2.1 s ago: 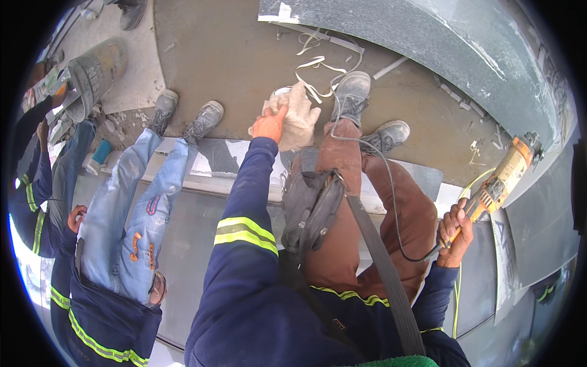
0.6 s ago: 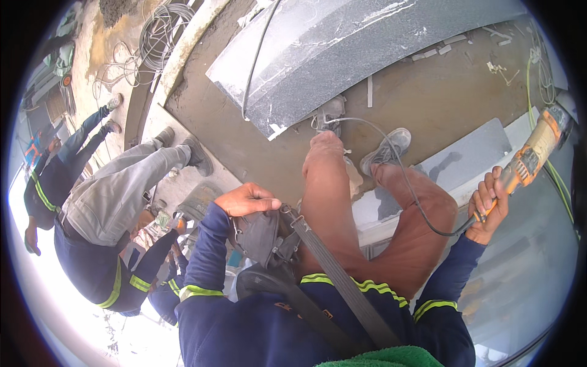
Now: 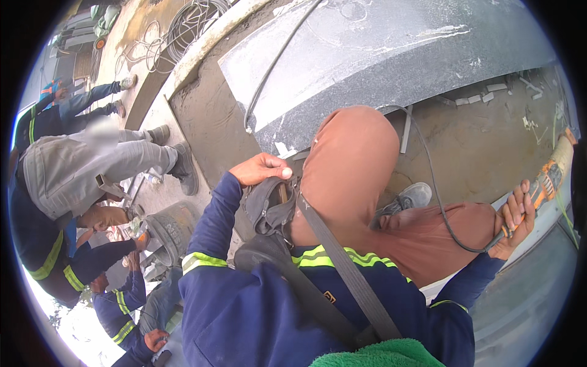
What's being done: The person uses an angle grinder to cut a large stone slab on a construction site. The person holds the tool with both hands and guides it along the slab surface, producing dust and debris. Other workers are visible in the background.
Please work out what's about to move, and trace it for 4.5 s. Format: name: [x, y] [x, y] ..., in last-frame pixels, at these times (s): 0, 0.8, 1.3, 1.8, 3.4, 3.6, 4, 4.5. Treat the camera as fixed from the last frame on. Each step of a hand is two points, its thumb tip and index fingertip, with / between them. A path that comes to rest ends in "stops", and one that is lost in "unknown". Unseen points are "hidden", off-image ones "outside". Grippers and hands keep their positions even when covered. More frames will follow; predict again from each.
orange angle grinder: [548, 179] [551, 204] [551, 214] [549, 229] [544, 237] [543, 235] stops
piece of white tape: [284, 150] [284, 150] [284, 150] [272, 162] hidden hidden hidden hidden
left hand: [288, 173]/[288, 179] [285, 245]/[280, 231] [275, 155]/[284, 148] [278, 147]/[281, 151] [289, 148]/[285, 148] [288, 144]/[285, 141] [281, 140]/[285, 133] [290, 145]/[284, 144]
right hand: [529, 195]/[526, 188] [535, 198]/[532, 202] [534, 207]/[532, 205] [533, 223]/[531, 220] [530, 235]/[528, 230] stops

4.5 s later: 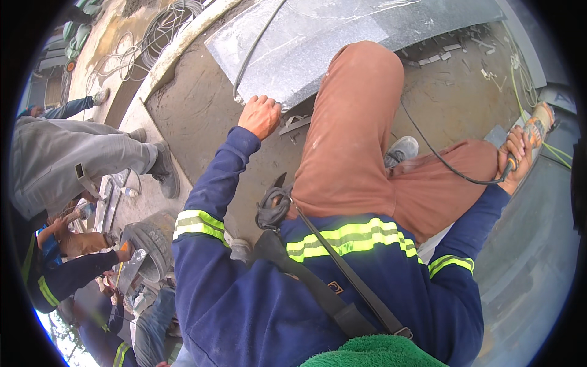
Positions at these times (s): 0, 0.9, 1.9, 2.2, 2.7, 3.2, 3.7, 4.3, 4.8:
left hand: [275, 115]/[270, 115] [282, 119]/[284, 108] [278, 111]/[278, 106] [281, 112]/[279, 112] [266, 125]/[262, 121] [283, 114]/[279, 114] [265, 115]/[258, 112] [271, 116]/[267, 119] [270, 115]/[266, 113]
right hand: [526, 136]/[522, 132] [526, 137]/[522, 133] [523, 138]/[520, 134] [523, 138]/[520, 133] [524, 142]/[520, 137] [523, 139]/[520, 136] [524, 142]/[520, 138] [523, 141]/[521, 143] [524, 143]/[522, 145]

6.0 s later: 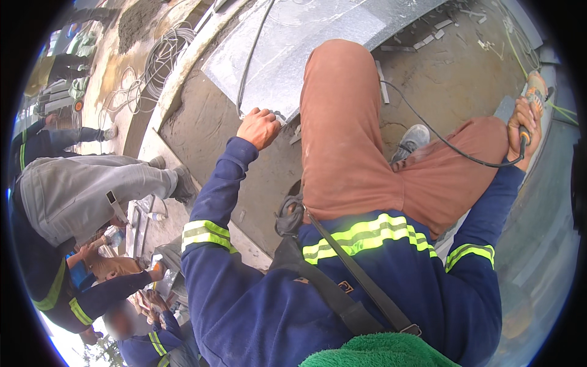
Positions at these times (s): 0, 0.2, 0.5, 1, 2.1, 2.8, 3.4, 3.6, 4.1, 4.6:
orange angle grinder: [534, 99] [534, 101] [535, 107] [539, 101] [535, 104] [535, 109] [532, 107] [530, 111] [543, 103] [544, 96]
gray water hose: [250, 53] [250, 53] [250, 53] [250, 53] [250, 53] [250, 53] [250, 53] [250, 53] [250, 53] [257, 30]
piece of white tape: [279, 116] [278, 116] [277, 116] [274, 116] [245, 120] [243, 119] hidden hidden hidden hidden
left hand: [276, 129]/[271, 130] [276, 127]/[270, 127] [274, 128]/[269, 129] [272, 129]/[268, 128] [247, 126]/[244, 124] [237, 121]/[236, 120] [252, 127]/[262, 131] [259, 128]/[259, 128] [244, 128]/[245, 139] [247, 89]/[236, 89]
right hand: [534, 106]/[532, 110] [533, 108]/[532, 112] [533, 112]/[531, 113] [531, 105]/[526, 102] [539, 112]/[535, 115] [537, 117]/[533, 116] [529, 111]/[525, 109] [525, 112]/[522, 111] [521, 106]/[520, 108] [522, 116]/[519, 110]

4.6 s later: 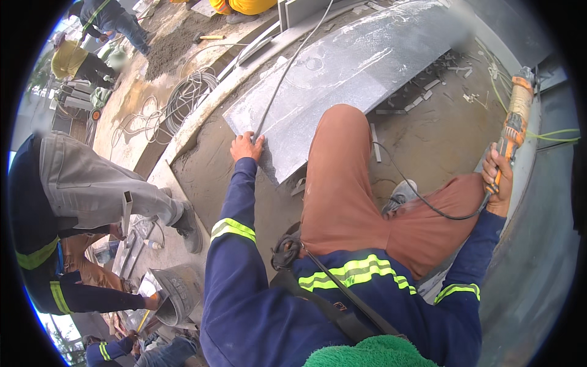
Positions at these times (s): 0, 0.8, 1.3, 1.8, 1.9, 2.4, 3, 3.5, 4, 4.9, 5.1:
orange angle grinder: [515, 125] [523, 131] [444, 95] [394, 76] [391, 74] [389, 81] [429, 78] [433, 58] stops
gray water hose: [278, 86] [344, 2] [344, 2] [344, 2] [344, 2] [344, 2] [344, 2] hidden hidden hidden hidden
left hand: [262, 138]/[251, 137] [273, 86]/[271, 82] [426, 40]/[463, 65] [377, 32]/[406, 40] [376, 32]/[401, 41] [388, 44]/[400, 56] [443, 66]/[437, 73] [441, 55]/[432, 60] [446, 52]/[436, 58] [440, 47]/[432, 54] [442, 49]/[432, 55]
right hand: [495, 150]/[493, 146] [498, 155]/[499, 151] [417, 159]/[420, 154] [410, 117]/[378, 117] [407, 118]/[378, 115] [397, 116]/[378, 123] [400, 99]/[398, 106] [413, 66]/[409, 74] [424, 62]/[417, 68] stops

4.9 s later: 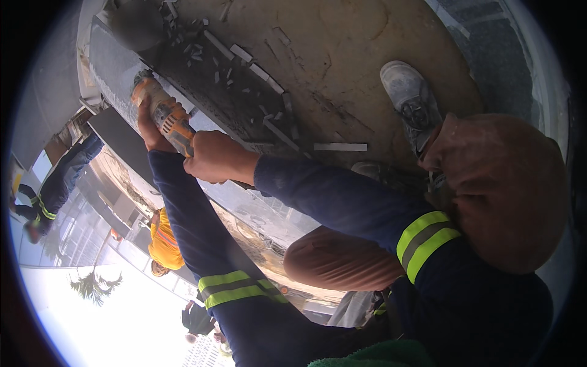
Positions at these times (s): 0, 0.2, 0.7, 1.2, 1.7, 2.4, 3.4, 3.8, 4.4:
orange angle grinder: [165, 114] [168, 115] [176, 126] [184, 136] [187, 141] [190, 141] [190, 140] [193, 143] [189, 138]
left hand: [145, 98]/[165, 94] [147, 97]/[167, 94] [155, 108]/[175, 104] [161, 116]/[181, 112] [163, 121]/[182, 114] [167, 121]/[186, 115] [169, 121]/[185, 117] [171, 123]/[188, 119] [166, 118]/[184, 115]
right hand: [192, 163]/[204, 160] [194, 167]/[206, 164] [203, 181]/[217, 180] [215, 194]/[231, 198] [221, 200]/[234, 197] [232, 202]/[237, 196] [230, 202]/[234, 192] [235, 206]/[239, 198] [227, 200]/[234, 194]

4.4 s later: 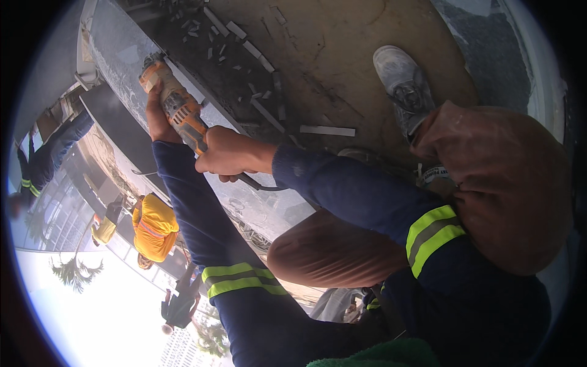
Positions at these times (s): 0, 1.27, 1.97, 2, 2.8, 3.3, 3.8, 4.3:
orange angle grinder: [176, 102] [186, 115] [178, 115] [178, 112] [180, 110] [183, 116] [187, 112] [180, 108]
left hand: [157, 83]/[174, 83] [164, 94]/[184, 92] [156, 92]/[177, 92] [155, 92]/[176, 92] [157, 91]/[181, 93] [160, 96]/[183, 98] [162, 92]/[184, 95] [159, 88]/[178, 89]
right hand: [205, 167]/[214, 163] [221, 183]/[228, 176] [207, 177]/[216, 172] [205, 176]/[214, 171] [212, 175]/[218, 172] [218, 183]/[225, 177] [218, 181]/[226, 174] [209, 172]/[219, 169]

